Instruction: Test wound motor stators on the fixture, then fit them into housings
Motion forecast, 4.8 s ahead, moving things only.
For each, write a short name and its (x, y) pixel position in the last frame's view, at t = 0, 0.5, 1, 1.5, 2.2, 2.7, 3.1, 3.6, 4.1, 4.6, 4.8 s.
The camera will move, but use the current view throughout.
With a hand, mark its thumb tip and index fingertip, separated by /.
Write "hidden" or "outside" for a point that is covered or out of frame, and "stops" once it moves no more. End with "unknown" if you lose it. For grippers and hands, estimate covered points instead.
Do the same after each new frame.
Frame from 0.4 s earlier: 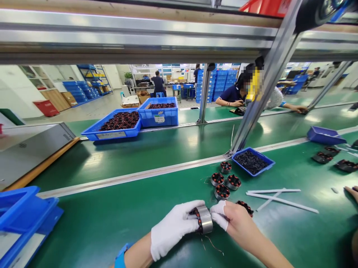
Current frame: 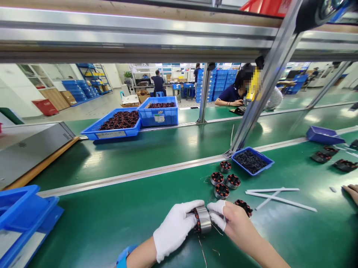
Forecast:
wound motor stator: (202, 220) (205, 229) (204, 229) (201, 224) (208, 221) (206, 222) (210, 229) (210, 233) (205, 224) (203, 222) (205, 221)
white insulating sleeve: hidden hidden hidden (245, 242) outside outside outside (252, 254) (242, 233) (233, 228) outside
white insulating sleeve: (273, 190) (273, 190) (273, 190) (258, 189) (218, 215) (219, 217) (227, 227) (238, 241) (253, 260) (269, 264) (277, 260)
white insulating sleeve: (282, 200) (282, 200) (282, 200) (282, 200) (282, 200) (282, 200) (282, 200) (282, 200) (262, 193) (277, 210) (232, 222)
left hand: (196, 222)/(208, 205) (195, 227)/(212, 216) (194, 228)/(211, 221) (206, 221)/(209, 215) (208, 228)/(211, 205) (205, 222)/(210, 206) (201, 230)/(212, 211) (199, 233)/(215, 219) (203, 224)/(212, 214) (211, 229)/(207, 200) (209, 224)/(210, 203)
right hand: (212, 214)/(205, 210) (215, 221)/(207, 224) (216, 223)/(209, 227) (267, 183)/(261, 184) (220, 218)/(218, 219) (216, 218)/(210, 219) (215, 223)/(205, 221) (221, 225)/(212, 230) (255, 192)/(246, 189) (252, 199)/(246, 196) (230, 221)/(226, 223)

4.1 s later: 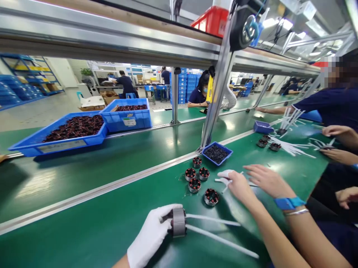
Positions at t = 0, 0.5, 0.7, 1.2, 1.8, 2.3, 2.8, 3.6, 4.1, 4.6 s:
wound motor stator: (178, 222) (176, 220) (177, 218) (181, 221) (182, 223) (186, 232) (188, 236) (183, 226) (178, 220) (184, 221)
white insulating sleeve: (213, 219) (206, 217) (245, 245) (236, 259) hidden hidden hidden (222, 256) (233, 227) (223, 251)
white insulating sleeve: (222, 240) (235, 238) (240, 232) (228, 245) (216, 250) (216, 259) (214, 263) (227, 245) (232, 217) (228, 251)
white insulating sleeve: (223, 180) (229, 191) (195, 212) (196, 214) (191, 216) hidden hidden (224, 213) (220, 208) (213, 195)
white insulating sleeve: (231, 183) (231, 183) (231, 183) (231, 183) (231, 183) (231, 183) (231, 183) (232, 182) (197, 206) hidden
left hand: (176, 222)/(184, 210) (183, 224)/(180, 197) (180, 220)/(182, 200) (183, 225)/(186, 204) (176, 224)/(183, 205) (175, 234)/(191, 218) (175, 238)/(191, 224) (185, 225)/(188, 209) (181, 219)/(184, 204) (183, 221)/(186, 203)
right hand: (220, 181)/(214, 179) (215, 187)/(212, 186) (199, 211)/(196, 214) (213, 177)/(205, 180) (191, 217)/(190, 227) (198, 226)/(191, 233) (201, 231)/(192, 233) (234, 184)/(228, 179) (207, 207)/(202, 206) (193, 218)/(190, 213)

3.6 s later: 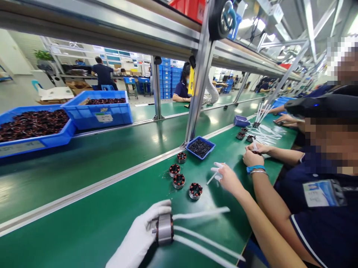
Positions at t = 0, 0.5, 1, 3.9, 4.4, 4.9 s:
wound motor stator: (164, 229) (159, 223) (166, 222) (156, 220) (158, 227) (161, 236)
white insulating sleeve: (204, 251) (214, 220) (205, 245) (198, 212) (202, 227) (207, 247)
white insulating sleeve: (208, 241) (213, 211) (212, 246) (197, 207) (202, 221) (207, 240)
white insulating sleeve: (201, 214) (201, 209) (204, 191) (189, 196) (196, 209) (206, 228)
white insulating sleeve: (214, 175) (179, 206) hidden (184, 202) (192, 214) (203, 230)
left hand: (166, 227)/(170, 209) (162, 221)/(166, 204) (165, 222)/(169, 202) (165, 218)/(162, 202) unknown
right hand: (216, 176)/(210, 172) (189, 204)/(185, 203) (177, 217)/(173, 212) (218, 182)/(216, 175) (236, 176)/(230, 170) (227, 187)/(221, 188)

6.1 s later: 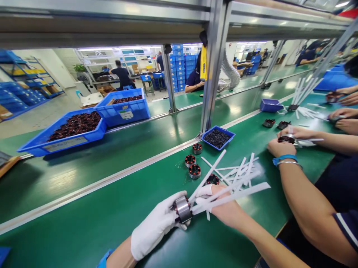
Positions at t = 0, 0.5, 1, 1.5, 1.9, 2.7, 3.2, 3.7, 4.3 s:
wound motor stator: (182, 209) (186, 214) (188, 216) (189, 220) (190, 222) (175, 208) (165, 202) (173, 200) (177, 198)
white insulating sleeve: (214, 169) (214, 169) (214, 169) (214, 169) (214, 169) (211, 160) (189, 187) (187, 186) hidden
left hand: (185, 212)/(187, 194) (180, 217)/(189, 197) (179, 219)/(189, 199) (178, 223)/(190, 200) (180, 224)/(192, 204) (173, 214)/(182, 196) (175, 204)/(173, 176) (173, 202)/(178, 184) (174, 199)/(178, 184)
right hand: (199, 200)/(192, 204) (197, 204)/(193, 199) (194, 208)/(189, 205) (198, 212)/(183, 206) (200, 214)/(184, 208) (214, 163)/(213, 163) (198, 186)/(195, 188) (189, 194)/(183, 198) (186, 193)/(184, 197)

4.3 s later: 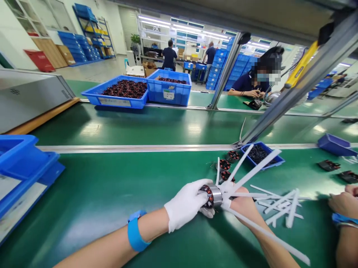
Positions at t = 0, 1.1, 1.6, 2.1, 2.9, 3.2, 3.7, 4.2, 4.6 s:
wound motor stator: (211, 197) (207, 211) hidden (338, 181) outside outside outside outside hidden
wound motor stator: (226, 177) (226, 177) (226, 177) (227, 178) (200, 194) (200, 196) (202, 199) (207, 201) (211, 201)
white insulating sleeve: hidden hidden hidden hidden (288, 194) (311, 169) (222, 200) (227, 198) (228, 201)
left hand: (212, 197)/(214, 183) (208, 202)/(218, 188) (224, 215)/(221, 182) (225, 183)/(238, 179) (202, 192)/(213, 194) (215, 201)/(214, 186) (208, 210)/(211, 186) (215, 202)/(216, 189) (215, 204)/(213, 187)
right hand: (222, 197)/(219, 200) (218, 204)/(211, 199) unknown

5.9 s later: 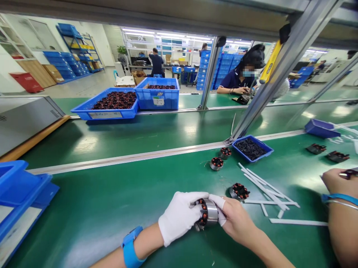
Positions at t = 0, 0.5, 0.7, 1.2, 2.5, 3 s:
wound motor stator: (207, 212) (205, 208) (202, 205) (205, 202) (207, 212) (203, 201)
white insulating sleeve: hidden (240, 210) (242, 207) (252, 214) hidden (241, 215)
white insulating sleeve: hidden (257, 176) (251, 174) (236, 197) hidden (248, 235)
white insulating sleeve: hidden hidden hidden (272, 182) (272, 182) (260, 180)
left hand: (199, 210)/(210, 197) (200, 207)/(211, 198) (207, 210)/(208, 187) (205, 205)/(208, 185) (201, 210)/(213, 198) (205, 200)/(209, 193)
right hand: (220, 208)/(206, 201) (257, 177)/(251, 172) (263, 178)/(258, 177) (249, 197)/(244, 196) (218, 207)/(209, 209) (262, 176)/(255, 173)

